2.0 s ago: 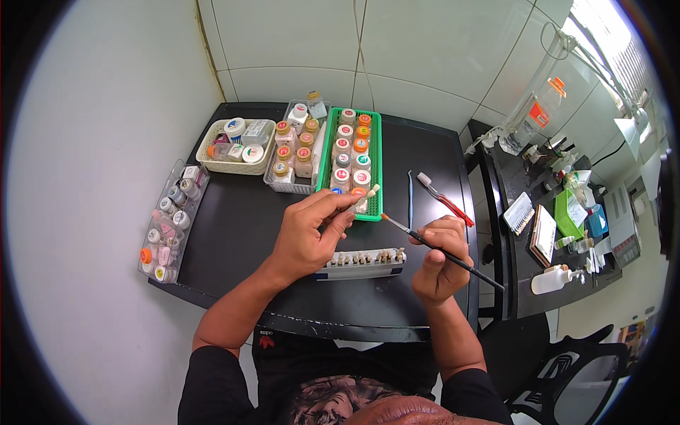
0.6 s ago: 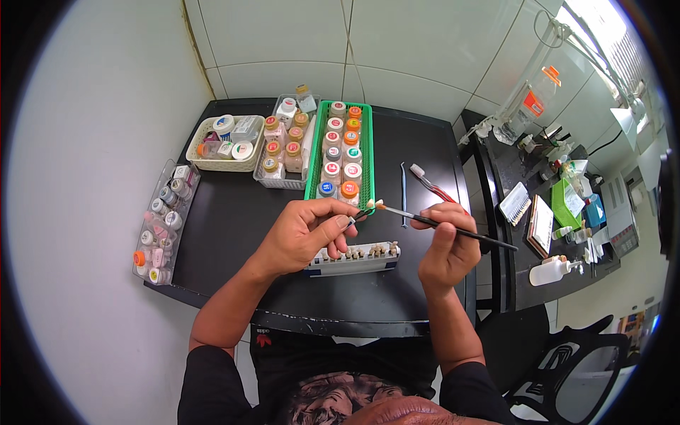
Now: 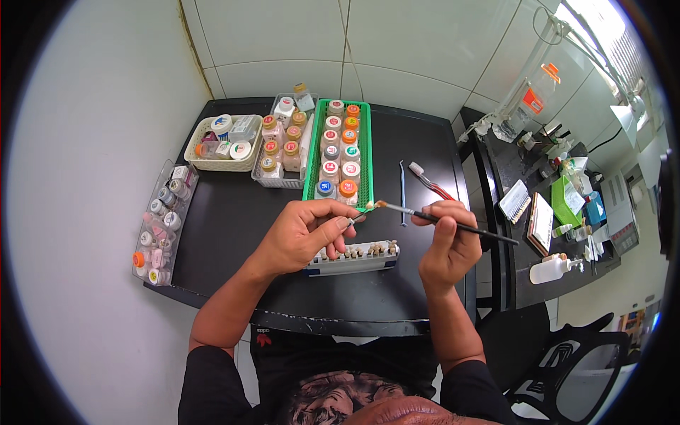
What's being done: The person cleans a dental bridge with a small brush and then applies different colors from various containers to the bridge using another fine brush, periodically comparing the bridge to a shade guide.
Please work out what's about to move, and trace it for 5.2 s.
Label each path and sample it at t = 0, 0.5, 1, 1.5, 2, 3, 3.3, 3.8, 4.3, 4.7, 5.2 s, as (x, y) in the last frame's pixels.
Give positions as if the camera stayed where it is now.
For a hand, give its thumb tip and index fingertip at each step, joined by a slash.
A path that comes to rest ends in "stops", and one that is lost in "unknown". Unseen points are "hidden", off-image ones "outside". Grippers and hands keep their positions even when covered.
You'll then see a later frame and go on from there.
fine black-handled brush: (448, 223) (445, 226) (451, 224) (446, 217) (450, 222) (417, 224) (419, 202) (411, 194) (398, 195) (385, 202) (385, 213)
tooth shade tab: (362, 212) (363, 216) (363, 214) (362, 205) (360, 204) (302, 206) (304, 233) (305, 237) (305, 242) stops
left hand: (345, 218)/(358, 215) (346, 221)/(360, 216) (345, 221)/(359, 217) (349, 221)/(351, 211) (342, 218)/(351, 208) (304, 218)/(306, 205) (306, 241)/(304, 235) (309, 244)/(306, 238) (307, 247)/(308, 241) (310, 248)/(308, 241) (316, 262)/(304, 247)
right hand: (440, 212)/(431, 204) (436, 216)/(428, 207) (440, 215)/(431, 207) (442, 208)/(431, 200) (446, 210)/(434, 203) (397, 205)/(401, 189) (406, 192)/(408, 176) (403, 190)/(405, 175) (392, 197)/(391, 181) (383, 204)/(382, 192) (377, 218)/(384, 210)

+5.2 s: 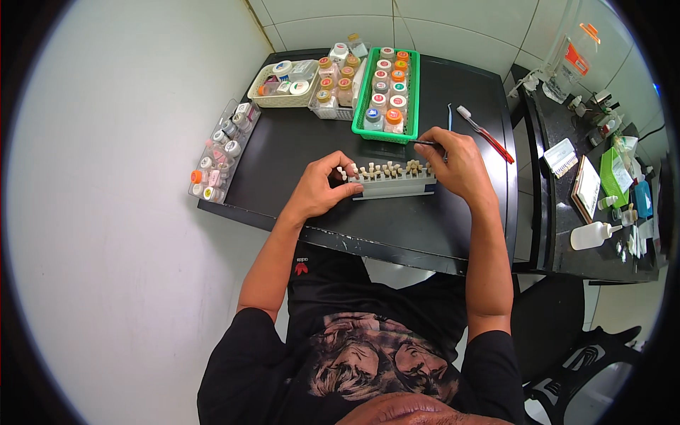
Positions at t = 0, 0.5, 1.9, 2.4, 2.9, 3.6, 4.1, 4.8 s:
fine black-handled brush: (427, 143) (432, 156) (431, 161) (430, 162) (430, 157) (445, 180) (442, 184) (483, 147)
tooth shade tab: hidden hidden (362, 171) (361, 166) (355, 131) (410, 148) (413, 154) (389, 128)
grey shade guide holder with tooth tabs: (392, 184) (392, 184) (392, 182) (392, 183) (390, 179) (393, 168) stops
left hand: (361, 187)/(351, 172) (360, 184)/(351, 173) (364, 175)/(361, 169) (366, 171)/(360, 168) (356, 128)/(357, 128) (401, 149)/(401, 141) (396, 158)/(407, 138) (383, 138)/(391, 117)
right hand: (419, 146)/(427, 142) (429, 177)/(433, 158) (431, 178)/(431, 162) (431, 178)/(431, 162) (430, 176)/(433, 156) (414, 152)/(422, 134) (414, 154)/(421, 142) (473, 139)/(468, 117)

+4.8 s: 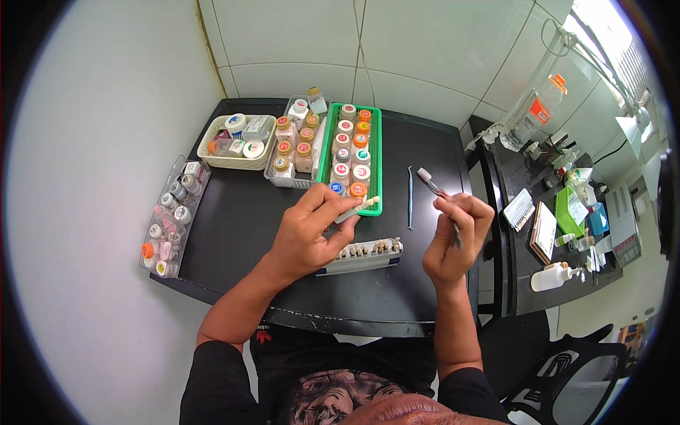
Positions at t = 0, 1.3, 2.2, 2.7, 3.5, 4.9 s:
fine black-handled brush: (455, 225) (442, 242) (449, 238) (435, 245) (441, 238) (433, 242)
left hand: (351, 218)/(361, 199) (352, 224)/(369, 203) (354, 225)/(367, 208) stops
right hand: (443, 215)/(442, 198) (418, 230)/(420, 227) (429, 227)/(428, 224) (421, 230)/(422, 226) stops

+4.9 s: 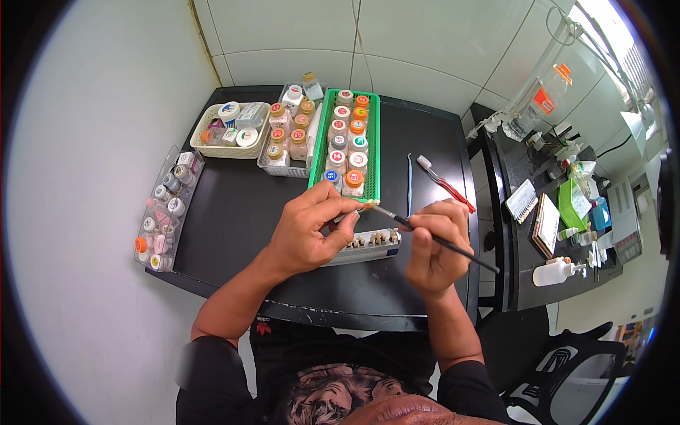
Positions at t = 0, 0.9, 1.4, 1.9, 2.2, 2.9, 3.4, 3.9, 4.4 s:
fine black-handled brush: (431, 237) (462, 211) (443, 197) (423, 196) (419, 209) stops
tooth shade tab: (359, 209) (348, 186) (264, 158) (243, 221) (253, 229) (291, 237) (299, 240) stops
red toothbrush: (446, 185) (446, 185) (446, 185) (446, 185) (436, 189) (445, 183) (346, 310) (318, 287) (313, 282)
left hand: (350, 215)/(360, 202) (341, 195)/(350, 183) (275, 166)/(278, 152) (254, 228)/(253, 216) (271, 232)/(261, 225) (317, 254)/(292, 244) (316, 255)/(297, 247) (314, 257)/(300, 249) (312, 257)/(302, 247)
right hand: (414, 222)/(417, 217) (466, 193)/(465, 184) (435, 200)/(436, 172) (430, 197)/(421, 186) (433, 196)/(431, 185) (459, 181)/(462, 171) (393, 315)/(385, 292) (361, 304)/(355, 272) (356, 301)/(351, 266)

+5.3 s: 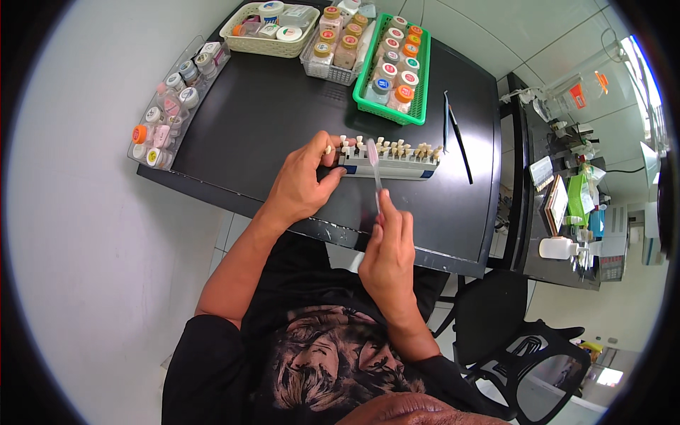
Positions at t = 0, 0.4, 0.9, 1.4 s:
red toothbrush: (378, 183) (377, 189) (377, 185) (388, 193)
right hand: (379, 229)/(386, 188) (379, 235)/(386, 193) (380, 229)/(385, 188) (394, 222)/(396, 192)

